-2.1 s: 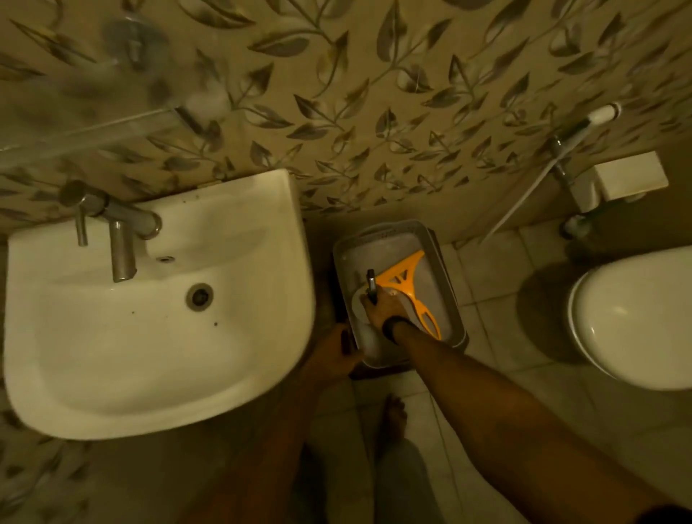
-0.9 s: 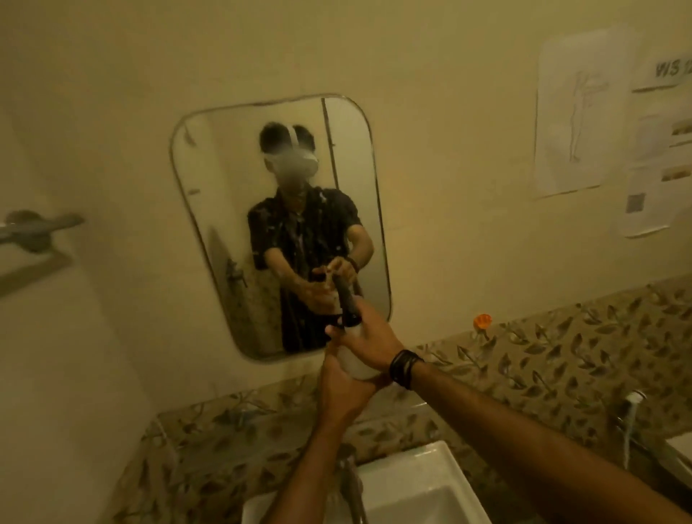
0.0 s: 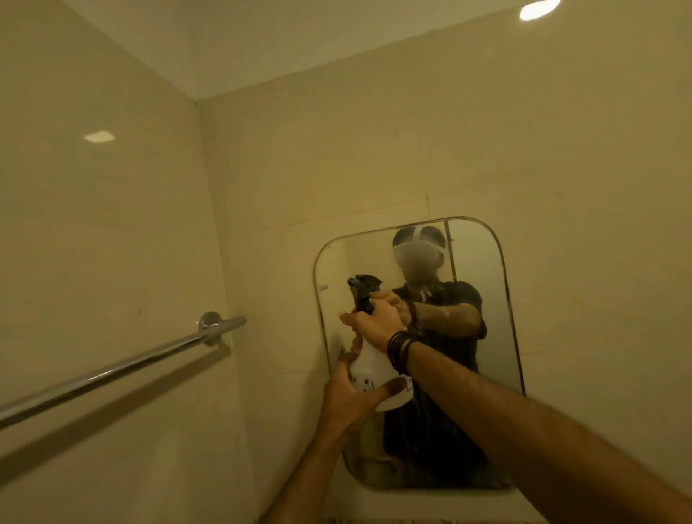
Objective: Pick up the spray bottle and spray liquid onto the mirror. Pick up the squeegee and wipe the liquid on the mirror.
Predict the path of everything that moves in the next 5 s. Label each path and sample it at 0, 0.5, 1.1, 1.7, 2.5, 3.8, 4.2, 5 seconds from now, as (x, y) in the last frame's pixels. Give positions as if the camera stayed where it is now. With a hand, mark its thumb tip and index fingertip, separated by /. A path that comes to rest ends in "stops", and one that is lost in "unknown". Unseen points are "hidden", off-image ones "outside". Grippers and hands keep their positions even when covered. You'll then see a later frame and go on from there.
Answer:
translucent spray bottle with black nozzle: (378, 362) (423, 355) (497, 370) (437, 441) outside outside outside outside
left hand: (404, 381)/(364, 350) (452, 379)/(409, 346) (531, 406)/(487, 357) (465, 474)/(443, 425) outside outside outside outside
right hand: (344, 314)/(352, 321) (398, 294)/(403, 292) (451, 314)/(452, 313) (400, 387)/(399, 391) (462, 510)/(465, 519) outside outside outside

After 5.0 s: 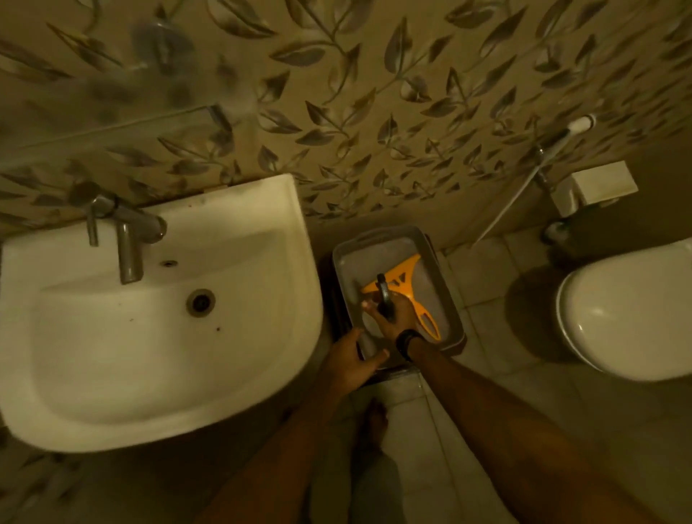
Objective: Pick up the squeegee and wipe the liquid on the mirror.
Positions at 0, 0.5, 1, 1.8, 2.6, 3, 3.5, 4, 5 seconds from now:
orange squeegee: (401, 283) (401, 283) (399, 283) (420, 90) hidden hidden hidden hidden hidden
left hand: (393, 353)/(369, 334) (385, 362)/(370, 341) (385, 364)/(370, 342) (395, 238)/(352, 203) unknown
right hand: (364, 306)/(373, 311) (379, 335)/(388, 301) (409, 307)/(413, 297) (431, 129)/(436, 132) unknown

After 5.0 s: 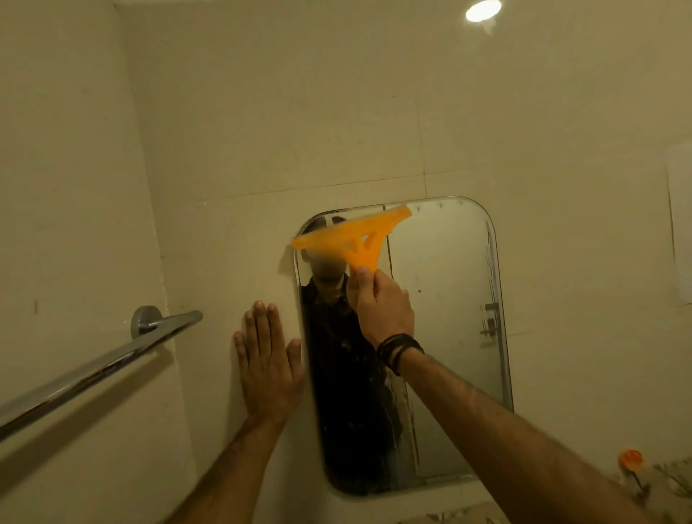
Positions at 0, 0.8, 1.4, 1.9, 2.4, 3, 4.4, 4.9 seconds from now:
orange squeegee: (360, 244) (373, 280) (370, 331) (376, 358) (363, 319) (375, 380) (371, 324) (384, 463)
left hand: (291, 339)/(265, 310) (289, 339)/(266, 310) (290, 342)/(264, 312) (291, 342)/(265, 312) (288, 359)/(266, 328) stops
right hand: (362, 266)/(358, 288) (374, 308)/(368, 325) (372, 361)/(369, 362) (383, 386)/(378, 405) (368, 350)/(364, 358) (382, 411)/(377, 435) (373, 353)/(371, 363) (386, 497)/outside

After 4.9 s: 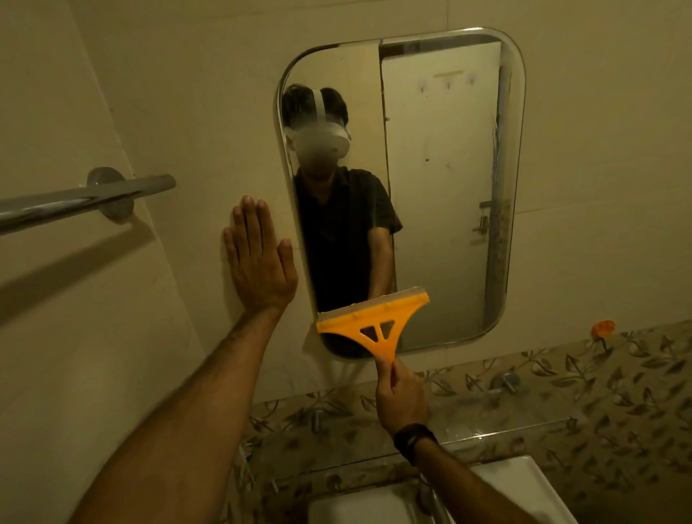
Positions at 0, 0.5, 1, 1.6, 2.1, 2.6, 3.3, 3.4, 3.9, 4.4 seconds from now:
orange squeegee: (379, 331) (378, 238) (384, 349) (385, 269) (396, 365) (413, 237) (369, 96) (348, 86) (378, 77) (468, 64)
left hand: (281, 236)/(253, 204) (281, 237)/(251, 205) (282, 237)/(253, 206) (281, 237)/(252, 205) (281, 237)/(252, 205) (281, 226)/(250, 190) (267, 126)/(234, 85) stops
right hand: (381, 356)/(377, 380) (377, 264)/(379, 299) (386, 374)/(385, 405) (385, 294)/(389, 327) (402, 390)/(403, 424) (415, 265)/(413, 298) (387, 100)/(417, 151) (364, 86)/(399, 129) (391, 83)/(435, 105) (487, 56)/(535, 92)

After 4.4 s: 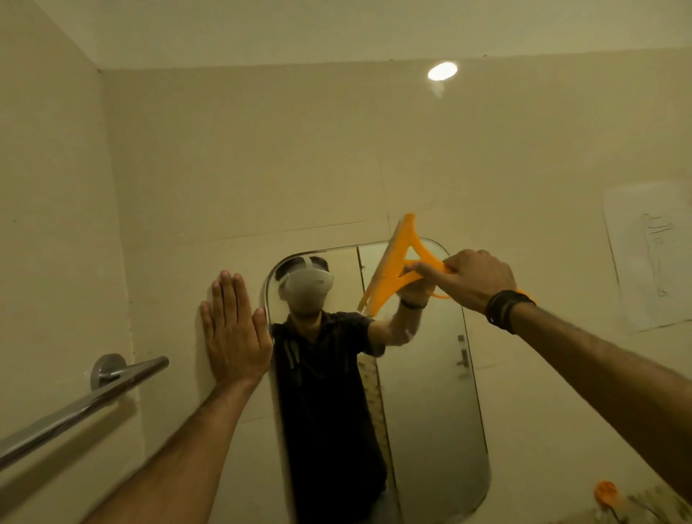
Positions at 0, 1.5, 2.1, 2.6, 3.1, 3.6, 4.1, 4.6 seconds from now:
orange squeegee: (404, 267) (416, 253) (447, 385) (432, 272) (450, 384) (434, 331) (367, 332) (374, 379)
left hand: (256, 309)/(230, 278) (255, 313)/(229, 281) (256, 314)/(230, 282) (257, 315)/(230, 282) (258, 319)/(230, 287) (258, 320)/(230, 288) (257, 329)/(231, 296) (254, 333)/(232, 300)
right hand: (415, 264)/(457, 284) (429, 254)/(441, 289) (456, 397)/(468, 443) (446, 273)/(458, 315) (456, 399)/(464, 446) (440, 344)/(445, 386) (371, 352)/(364, 369) (379, 401)/(375, 433)

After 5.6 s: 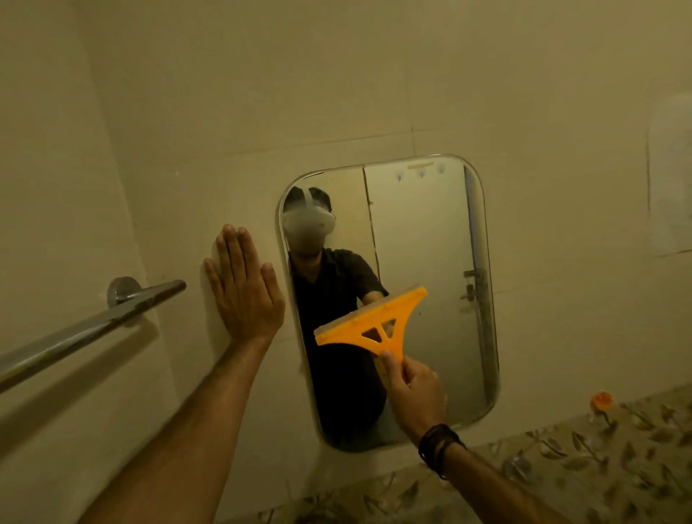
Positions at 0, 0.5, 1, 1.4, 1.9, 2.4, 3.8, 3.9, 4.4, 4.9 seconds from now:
orange squeegee: (381, 330) (387, 260) (410, 364) (357, 302) (392, 407) (419, 314) (388, 415) (396, 432) (352, 431) (412, 445)
left hand: (262, 264)/(234, 234) (262, 265)/(234, 234) (262, 264)/(234, 233) (263, 263)/(234, 233) (262, 264)/(234, 235) (264, 265)/(234, 235) (272, 296)/(240, 270) stops
right hand: (389, 350)/(396, 385) (396, 280)/(388, 304) (420, 386)/(420, 421) (362, 323)/(365, 353) (401, 435)/(408, 470) (424, 334)/(427, 370) (394, 441)/(400, 474) (406, 459)/(412, 496) (368, 459)/(385, 488) (429, 468)/(454, 500)

